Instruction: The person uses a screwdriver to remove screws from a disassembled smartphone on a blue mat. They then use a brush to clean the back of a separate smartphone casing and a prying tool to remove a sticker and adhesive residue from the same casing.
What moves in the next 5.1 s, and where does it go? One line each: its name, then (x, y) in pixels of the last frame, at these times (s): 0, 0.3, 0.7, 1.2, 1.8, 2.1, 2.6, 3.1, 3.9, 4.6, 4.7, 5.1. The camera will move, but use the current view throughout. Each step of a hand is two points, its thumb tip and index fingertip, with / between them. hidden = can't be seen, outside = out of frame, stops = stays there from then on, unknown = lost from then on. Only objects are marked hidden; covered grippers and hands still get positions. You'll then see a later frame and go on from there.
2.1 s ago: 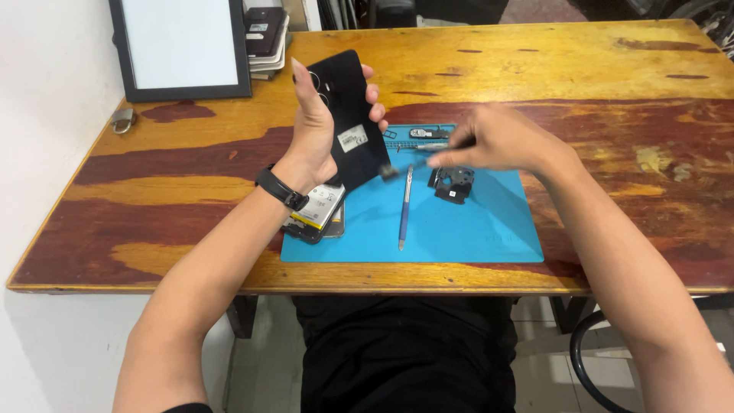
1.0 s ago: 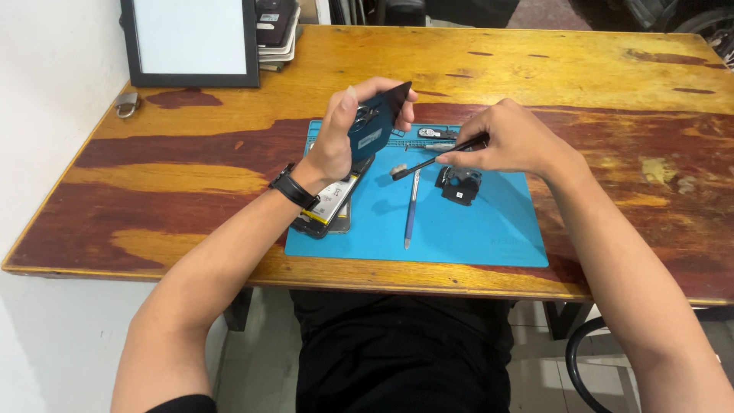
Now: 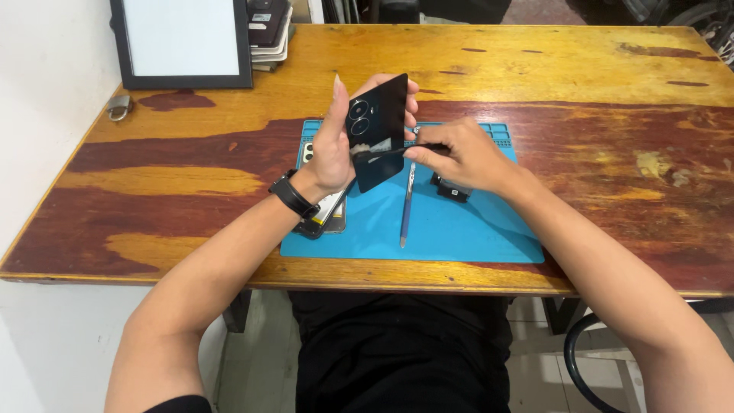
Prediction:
black phone back cover: (377, 132) (370, 129) (350, 118) (378, 145) (374, 147) (381, 151) (368, 137) (382, 143) (375, 136) stops
black cleaning brush: (398, 149) (413, 164) (403, 187) (412, 186) (450, 154) (435, 162) (430, 150) (406, 159) (405, 161) (394, 169) (395, 166) (475, 110)
left hand: (331, 80)/(408, 93) (310, 65)/(405, 79) (286, 60)/(379, 67) (336, 73)/(411, 111) (337, 74)/(406, 110) (342, 122)/(414, 119) (328, 123)/(406, 94) (348, 135)/(422, 115) (332, 123)/(414, 103) (336, 102)/(407, 105) stops
right hand: (408, 157)/(420, 157) (411, 172)/(430, 162) (410, 192)/(427, 181) (419, 193)/(435, 180) (460, 156)/(490, 161) (444, 161)/(471, 171) (439, 151)/(455, 164) (418, 162)/(432, 161) (416, 166)/(433, 158) (402, 177)/(426, 161) (405, 174)/(429, 158) (444, 112)/(478, 119)

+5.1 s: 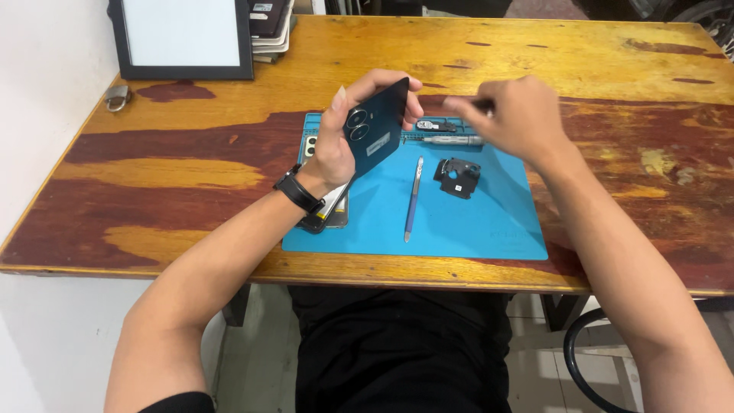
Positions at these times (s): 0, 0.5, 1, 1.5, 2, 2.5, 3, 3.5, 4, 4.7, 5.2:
black phone back cover: (376, 127) (378, 130) (370, 124) (378, 128) (387, 142) (379, 134) (381, 140) (387, 146) (377, 139) stops
black cleaning brush: (479, 104) (423, 125) (411, 134) (398, 142) (412, 126) (416, 111) (424, 98) (417, 115) (429, 97) (438, 108) (428, 141)
left hand: (336, 89)/(411, 95) (343, 93)/(416, 93) (329, 66)/(404, 81) (336, 70)/(412, 85) (360, 78)/(433, 103) (341, 69)/(418, 89) (342, 69)/(412, 59) (347, 77)/(432, 72) (330, 63)/(411, 61) (331, 63)/(407, 78) (333, 64)/(407, 82)
right hand: (447, 106)/(481, 114) (433, 129)/(460, 136) (417, 141)/(449, 146) (406, 148)/(438, 156) (417, 135)/(453, 142) (426, 115)/(453, 139) (433, 104)/(434, 105) (424, 119)/(459, 143) (434, 103)/(450, 112) (436, 120)/(472, 134) (432, 155)/(470, 161)

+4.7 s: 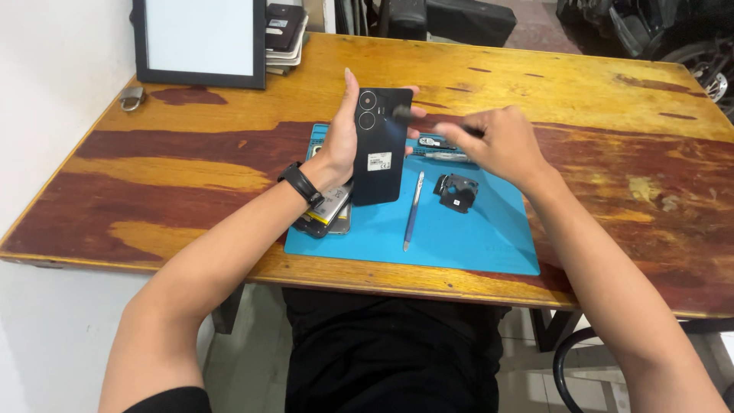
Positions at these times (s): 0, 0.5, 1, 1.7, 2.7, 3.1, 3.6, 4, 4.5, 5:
black phone back cover: (381, 146) (380, 149) (379, 152) (375, 124) (376, 136) (370, 133) (364, 130) (368, 133) (371, 137) (375, 152)
black cleaning brush: (443, 122) (432, 152) (427, 171) (436, 126) (423, 133) (414, 151) (425, 152) (428, 146) (429, 161) (428, 161)
left hand: (346, 73)/(416, 91) (348, 74)/(415, 95) (351, 75)/(413, 98) (352, 95)/(399, 74) (325, 59)/(400, 70) (317, 59)/(384, 66) (315, 60)/(380, 66) (320, 61)/(386, 69) (326, 62)/(397, 74) (355, 67)/(412, 97)
right hand: (440, 132)/(474, 148) (435, 165)/(471, 174) (432, 181)/(469, 183) (444, 126)/(459, 145) (430, 134)/(456, 160) (427, 154)/(456, 170) (437, 159)/(470, 165) (438, 150)/(468, 158) (437, 165)/(471, 175) (437, 164)/(476, 171)

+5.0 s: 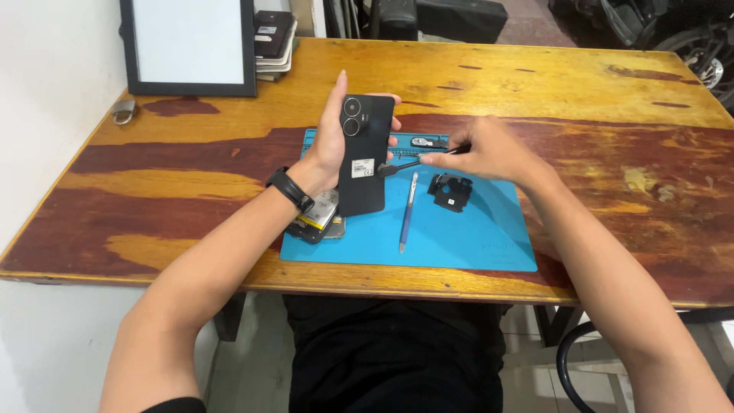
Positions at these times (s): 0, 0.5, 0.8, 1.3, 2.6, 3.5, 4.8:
black cleaning brush: (419, 162) (417, 152) (392, 180) (397, 168) (421, 134) (421, 151) (422, 134)
left hand: (340, 71)/(399, 99) (345, 74)/(406, 100) (346, 76)/(405, 100) (356, 79)/(406, 102) (355, 84)/(411, 101) stops
right hand: (428, 164)/(467, 170) (424, 157)/(456, 167) (402, 184)/(439, 188) (406, 172)/(442, 185) (427, 137)/(452, 151) (427, 154)/(455, 165) (430, 138)/(459, 155)

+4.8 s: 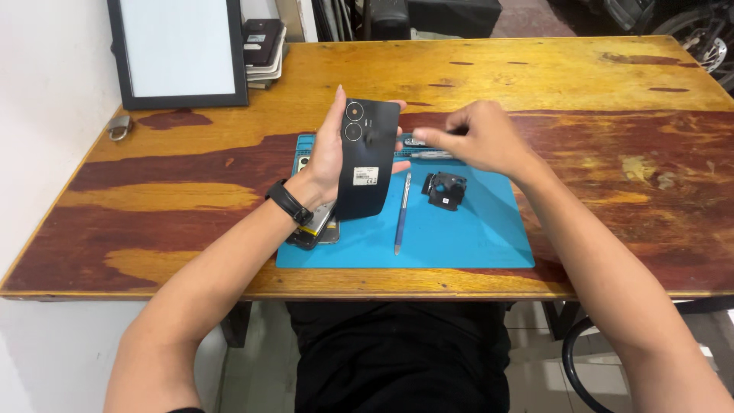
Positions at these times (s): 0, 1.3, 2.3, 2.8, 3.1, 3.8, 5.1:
black cleaning brush: (413, 135) (400, 143) (413, 145) (401, 202) (412, 187) (405, 185) (399, 180)
right hand: (421, 138)/(452, 153) (403, 147)/(442, 158) (416, 147)/(443, 152) (407, 207)/(451, 198) (417, 192)/(457, 181) (410, 192)/(457, 182) (406, 185)/(449, 177)

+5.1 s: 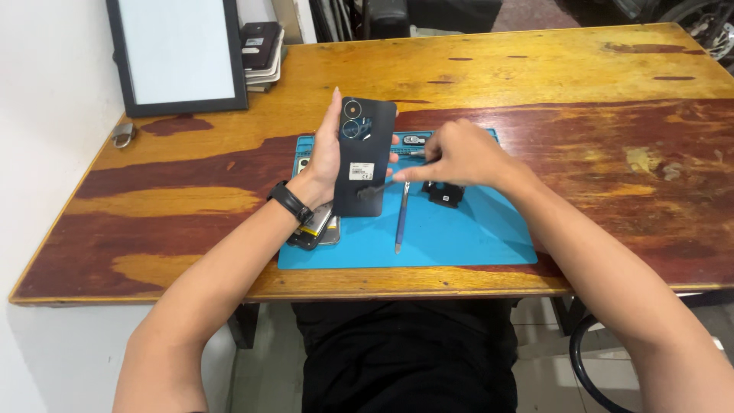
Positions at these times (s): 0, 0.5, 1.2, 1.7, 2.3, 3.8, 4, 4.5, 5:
black phone back cover: (365, 157) (364, 158) (362, 158) (363, 157) (360, 157) (380, 139) (378, 140) (382, 139) (385, 139)
black cleaning brush: (396, 179) (391, 185) (409, 155) (430, 182) (400, 199) (484, 193) stops
blue-handled prying blade: (403, 213) (403, 213) (403, 213) (403, 213) (403, 213) (443, 147) (429, 157) stops
left hand: (332, 89)/(395, 111) (332, 90)/(395, 115) (332, 90)/(393, 111) (337, 92)/(397, 117) (333, 91)/(394, 118) (386, 151)/(393, 141) (388, 150)/(391, 146) (390, 150)/(389, 155) (391, 154)/(392, 156)
right hand: (403, 184)/(447, 175) (394, 188)/(437, 176) (413, 161)/(455, 150) (443, 190)/(471, 172) (414, 223)/(389, 209) (449, 163)/(461, 157) (430, 167)/(435, 164) (420, 161)/(429, 166) (420, 155)/(439, 163)

